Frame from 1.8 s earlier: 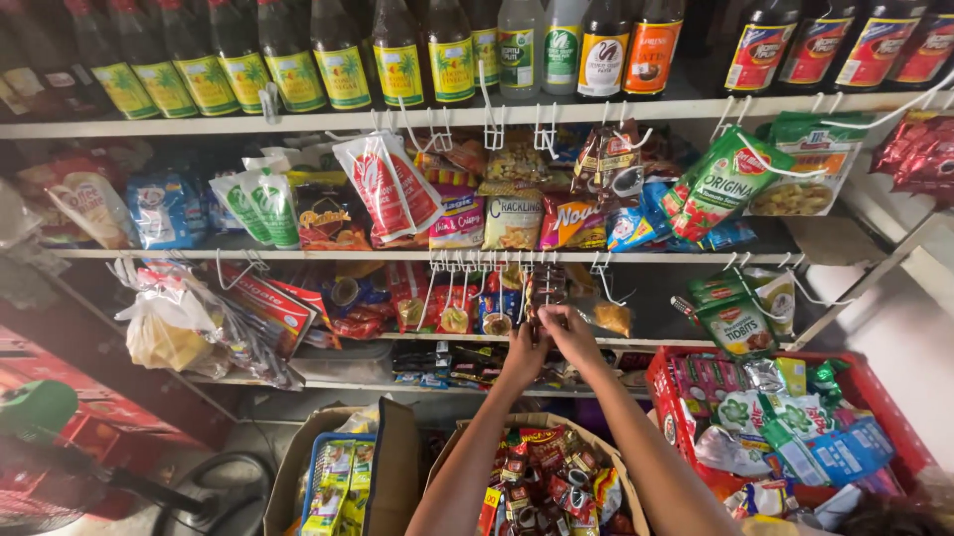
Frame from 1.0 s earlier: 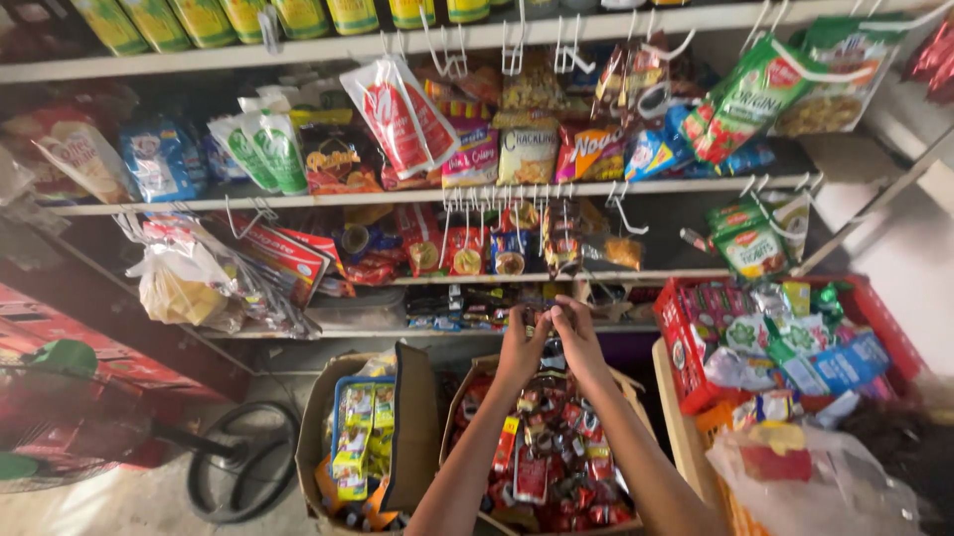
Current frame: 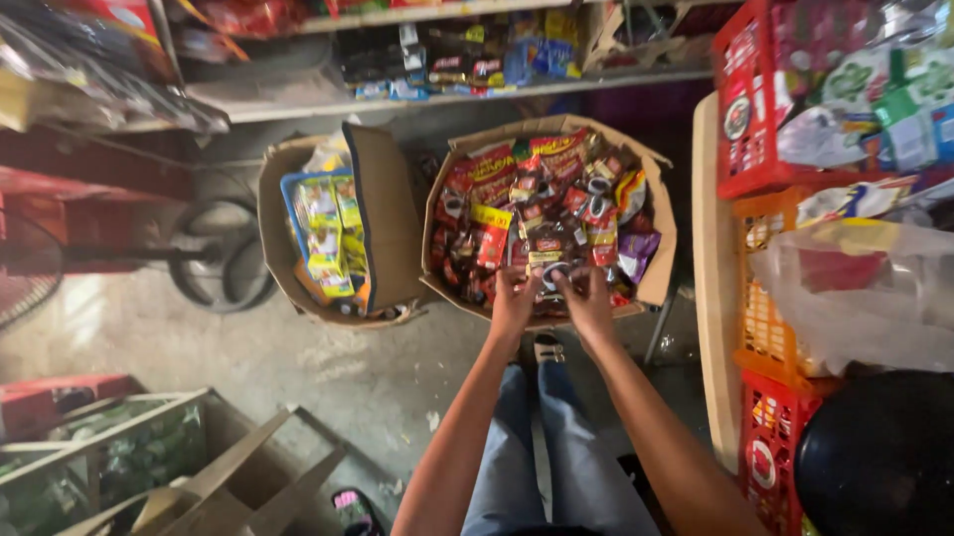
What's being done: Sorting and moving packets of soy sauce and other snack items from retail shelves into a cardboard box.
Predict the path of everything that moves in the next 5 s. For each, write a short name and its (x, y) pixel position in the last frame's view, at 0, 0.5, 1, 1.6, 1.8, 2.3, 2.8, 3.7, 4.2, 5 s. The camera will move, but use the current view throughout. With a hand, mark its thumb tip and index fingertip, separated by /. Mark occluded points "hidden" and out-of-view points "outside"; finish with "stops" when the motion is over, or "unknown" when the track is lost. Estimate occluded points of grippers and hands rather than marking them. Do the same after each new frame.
brown Great Taste coffee sachet: (549, 256) (537, 258) (524, 239) stops
brown Great Taste coffee sachet: hidden hidden hidden hidden hidden hidden outside outside (606, 131) (521, 290)
left hand: (539, 273)/(525, 269) (529, 276)/(519, 270) (505, 277)/(503, 244) (525, 259)/(511, 233) (527, 258)/(516, 228) (544, 199)/(552, 139) (612, 69)/outside outside (586, 84)/(569, 61) (523, 306)/(508, 289)
right hand: (555, 275)/(574, 277) (543, 270)/(554, 270) (524, 267)/(510, 236) (529, 261)/(517, 228) (532, 255)/(523, 217) (562, 180)/(561, 129) (614, 34)/outside outside (610, 82)/(605, 73) (533, 304)/(544, 291)

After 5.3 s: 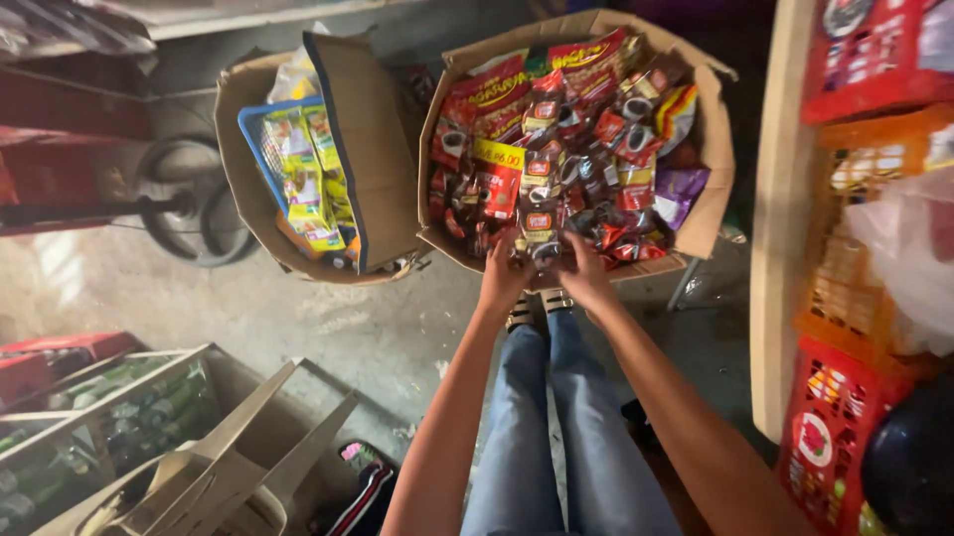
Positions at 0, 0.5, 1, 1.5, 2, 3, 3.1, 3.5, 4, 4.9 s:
brown Great Taste coffee sachet: (540, 234) (503, 103) stops
brown Great Taste coffee sachet: hidden hidden hidden hidden outside outside outside outside outside (582, 157)
left hand: (536, 262)/(522, 228) (521, 182)/(520, 138) (539, 230)/(535, 185) (568, 176)/(574, 120) outside outside outside outside outside (571, 179)/(542, 172)
right hand: (548, 264)/(562, 230) (554, 176)/(548, 136) (553, 217)/(545, 178) (581, 166)/(584, 109) outside outside outside outside outside (597, 188)/(610, 178)

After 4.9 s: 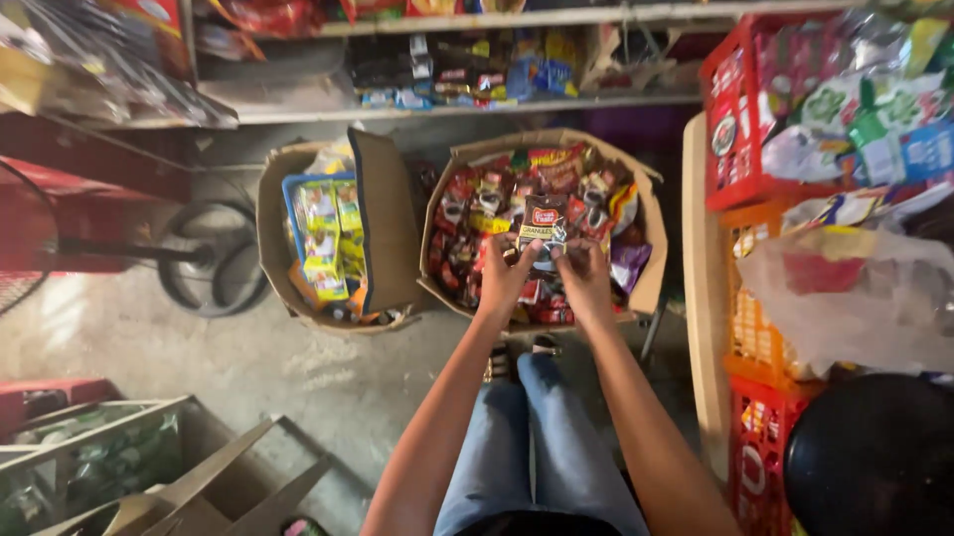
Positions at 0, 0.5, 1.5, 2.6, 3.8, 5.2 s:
brown Great Taste coffee sachet: (544, 228) (541, 258) (535, 213) stops
brown Great Taste coffee sachet: hidden hidden hidden outside outside (553, 250)
left hand: (537, 243)/(515, 237) (528, 281)/(518, 260) (534, 265)/(533, 245) (592, 69)/(584, 10) (597, 18)/(568, 1) (548, 267)/(532, 244)
right hand: (557, 252)/(567, 245) (554, 271)/(558, 268) (544, 259)/(537, 242) (618, 71)/(624, 28) (624, 20)/(637, 2) (567, 274)/(574, 260)

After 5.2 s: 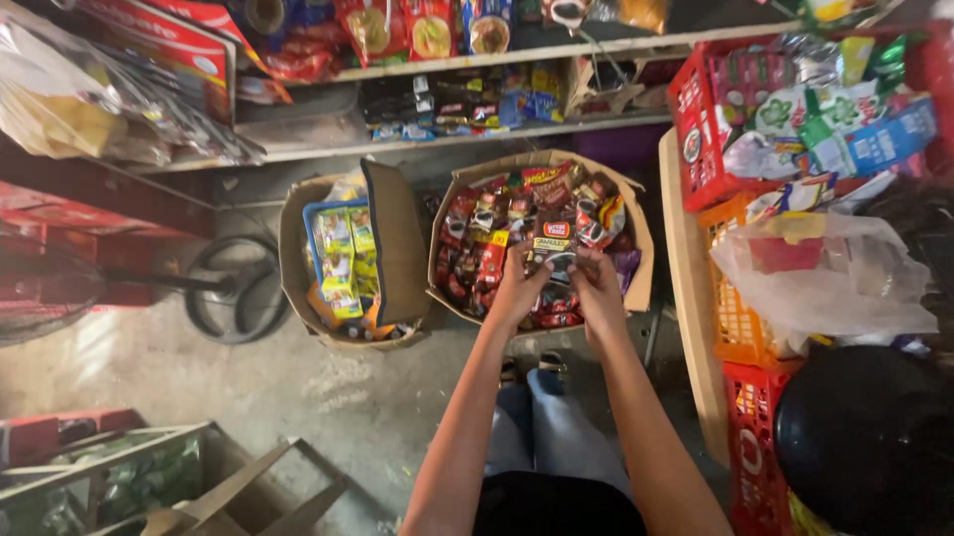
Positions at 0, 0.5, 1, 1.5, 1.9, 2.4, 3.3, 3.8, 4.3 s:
brown Great Taste coffee sachet: (555, 244) (539, 260) (525, 231) (507, 205) stops
left hand: (551, 262)/(534, 242) (538, 285)/(529, 270) (527, 261)/(520, 244) (524, 269)/(520, 239) (531, 258)/(522, 232) (540, 205)/(536, 158) (580, 37)/outside outside outside
right hand: (570, 268)/(576, 254) (558, 283)/(561, 270) (548, 257)/(547, 244) (529, 258)/(523, 238) (529, 254)/(525, 231) (541, 203)/(542, 167) (585, 24)/outside outside outside

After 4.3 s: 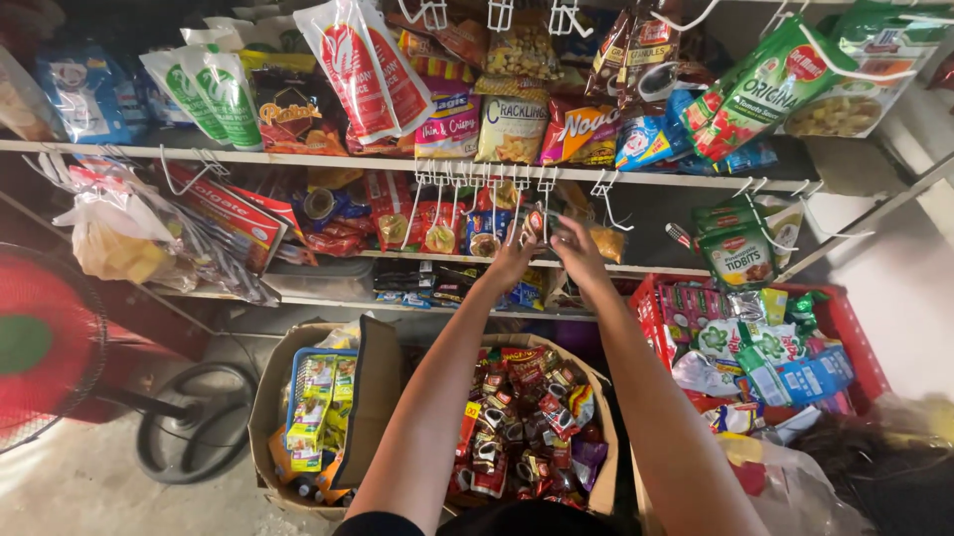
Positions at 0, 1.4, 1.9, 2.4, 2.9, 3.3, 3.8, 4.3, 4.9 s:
brown Great Taste coffee sachet: (535, 228) (519, 303) (501, 415) (503, 463) (527, 426) (525, 417) (519, 408) hidden hidden
left hand: (537, 237)/(514, 218) (510, 315)/(506, 299) (490, 418)/(477, 408) (493, 478)/(486, 456) (491, 465)/(490, 443) (495, 469)/(502, 438) (513, 468)/(506, 435) (506, 452)/(498, 417) (387, 353)/(379, 306)
right hand: (552, 240)/(559, 216) (530, 304)/(536, 290) (509, 430)/(523, 423) (508, 487)/(518, 468) (533, 442)/(541, 428) (519, 442)/(522, 420) (534, 454)/(528, 433) (520, 446)/(512, 421) (402, 342)/(379, 328)

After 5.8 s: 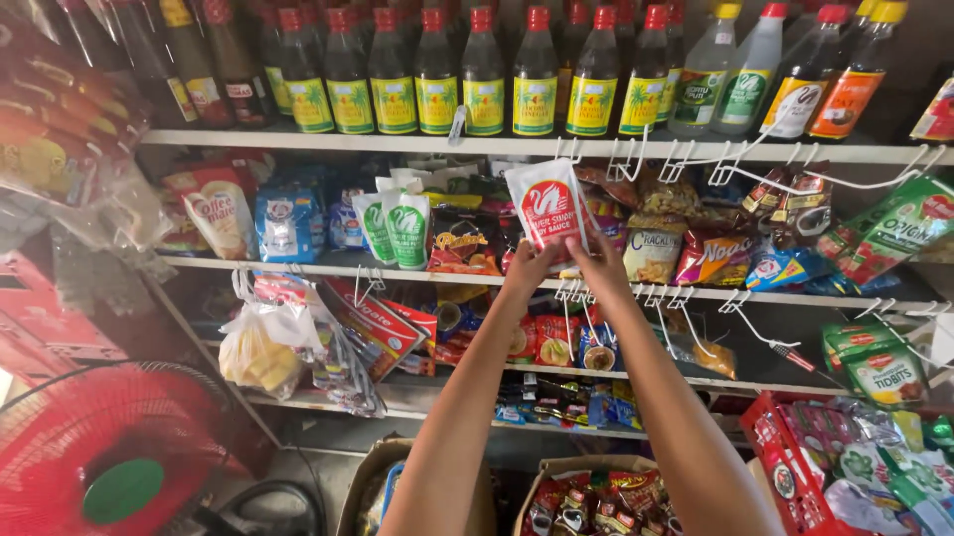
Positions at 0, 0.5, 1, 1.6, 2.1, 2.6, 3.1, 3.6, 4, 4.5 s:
red and white Silver Swan soy sauce pouch: (547, 207) (547, 203) (554, 207) (557, 205) (629, 316) (707, 416) (664, 518) outside (616, 508) (616, 508)
left hand: (555, 243)/(546, 247) (553, 230)/(539, 229) (564, 232)/(538, 221) (568, 236)/(534, 211) (642, 355)/(607, 316) (730, 455)/(688, 419) outside/(667, 521) outside outside outside
right hand: (570, 241)/(581, 226) (574, 228)/(579, 220) (588, 232)/(592, 223) (597, 232)/(602, 211) (662, 352)/(673, 340) (741, 452)/(747, 435) outside/(693, 531) outside outside/(628, 525) outside

